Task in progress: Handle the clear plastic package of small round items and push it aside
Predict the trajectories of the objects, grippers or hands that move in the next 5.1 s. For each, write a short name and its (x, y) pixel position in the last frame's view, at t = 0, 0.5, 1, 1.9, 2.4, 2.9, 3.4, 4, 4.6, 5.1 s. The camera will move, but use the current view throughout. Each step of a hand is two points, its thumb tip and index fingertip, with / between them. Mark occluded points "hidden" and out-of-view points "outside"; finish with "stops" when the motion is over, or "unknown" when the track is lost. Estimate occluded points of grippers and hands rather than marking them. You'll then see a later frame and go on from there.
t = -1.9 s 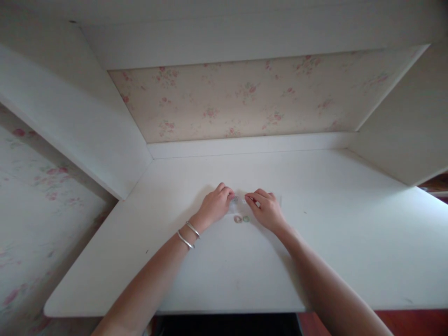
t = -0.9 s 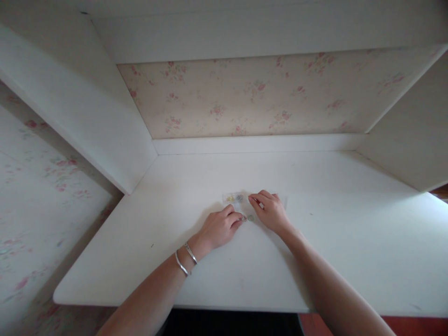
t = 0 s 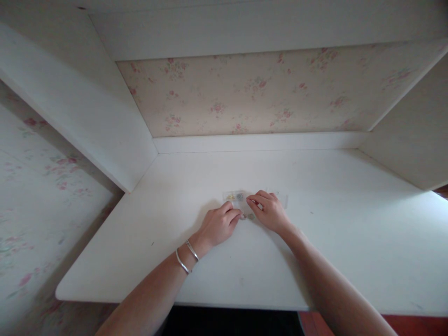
left hand: (240, 216)/(241, 216) (230, 206)/(231, 205) (228, 204)/(229, 204) (242, 222)/(245, 220) (243, 220)/(244, 220) (237, 212)/(239, 213) (230, 205)/(232, 204) (227, 202)/(229, 202) (227, 202)/(230, 201) (243, 223)/(243, 224)
right hand: (250, 201)/(246, 202) (244, 216)/(243, 216) (246, 219)/(243, 221) (241, 202)/(239, 202) (247, 200)/(244, 201) (248, 205)/(245, 206) (242, 221)/(239, 222) (240, 220)/(240, 223) (244, 207)/(241, 207) (238, 203)/(235, 204)

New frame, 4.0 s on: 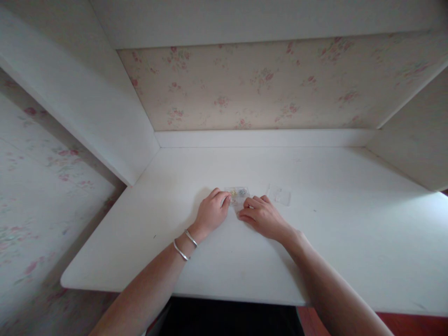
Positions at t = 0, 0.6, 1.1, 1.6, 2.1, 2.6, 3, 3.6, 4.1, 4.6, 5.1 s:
small pinkish-brown ring: (242, 213) (245, 212) (244, 212) (244, 213) (244, 214) (244, 214) (241, 211) (237, 206) (234, 202) stops
left hand: (229, 197)/(231, 197) (230, 197)/(232, 197) (245, 219)/(245, 220) (246, 217)/(247, 219) (243, 211)/(245, 216) (236, 202)/(237, 202) (234, 199)/(237, 201) (232, 199)/(235, 199) (231, 207)/(234, 208) (236, 213)/(237, 215) (236, 212)/(238, 214)
right hand: (242, 215)/(242, 219) (247, 202)/(243, 203) (240, 199)/(237, 199) (252, 195)/(249, 195) (252, 201)/(248, 202) (248, 215)/(246, 218) (247, 216)/(246, 221) (247, 202)/(243, 203) (253, 195)/(248, 196) (257, 216)/(254, 218) (249, 215)/(247, 221)

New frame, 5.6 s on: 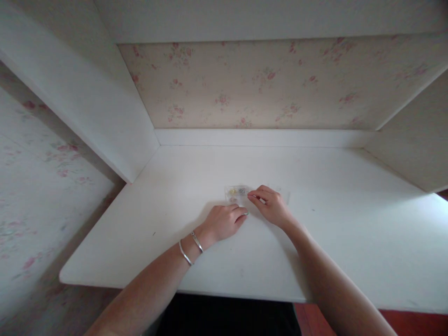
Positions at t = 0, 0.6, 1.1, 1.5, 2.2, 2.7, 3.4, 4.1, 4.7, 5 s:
clear plastic package cover: (283, 195) (283, 195) (283, 195) (283, 195) (283, 195) (283, 195) (275, 190) (261, 188) (248, 190) (243, 191)
small greenish ring: hidden hidden (246, 213) (246, 211) (242, 200) (242, 200) (242, 200) hidden hidden hidden
left hand: (245, 217)/(247, 214) (247, 216)/(246, 219) (245, 210)/(246, 211) (245, 197)/(245, 198) (228, 190)/(229, 190) (228, 191)/(229, 192) (229, 192)/(230, 193) (251, 210)/(241, 186) (248, 212)/(239, 185) (235, 206)/(231, 182)
right hand: (251, 197)/(247, 198) (255, 193)/(250, 194) (256, 195)/(251, 196) (253, 212)/(249, 215) (250, 212)/(249, 219) (252, 197)/(248, 199) (267, 195)/(275, 182) (269, 186)/(262, 175) (261, 193)/(254, 178) (255, 196)/(250, 184)

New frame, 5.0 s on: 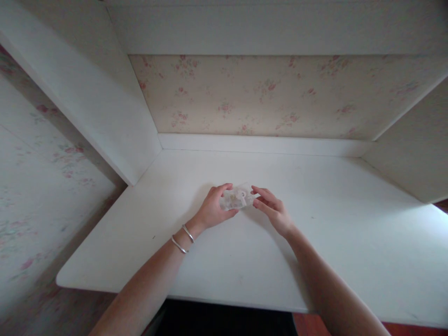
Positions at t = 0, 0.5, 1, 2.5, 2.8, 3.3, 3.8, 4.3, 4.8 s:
clear plastic compartment tray: (233, 200) (232, 199) (233, 199) (234, 202) (235, 202) (235, 203) (236, 203) (238, 202) (267, 191)
clear plastic package cover: (246, 195) (242, 198) (241, 199) (240, 202) (240, 201) (240, 203) (238, 202) (239, 202) (267, 191)
right hand: (255, 201)/(251, 189) (252, 203)/(247, 197) (252, 203)/(247, 202) (249, 205)/(246, 196) (249, 206)/(247, 195) (248, 207)/(246, 195) (245, 208)/(245, 193) (245, 212)/(247, 191) (267, 197)/(272, 186)

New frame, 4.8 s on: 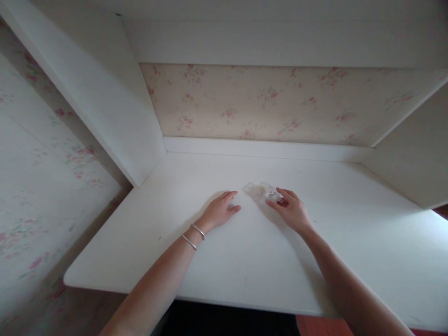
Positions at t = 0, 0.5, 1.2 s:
clear plastic compartment tray: (271, 194) (294, 196) (333, 199)
clear plastic package cover: (272, 194) (295, 196) (334, 199)
left hand: (239, 208)/(239, 193) (238, 207)/(238, 195) (238, 213)/(242, 207)

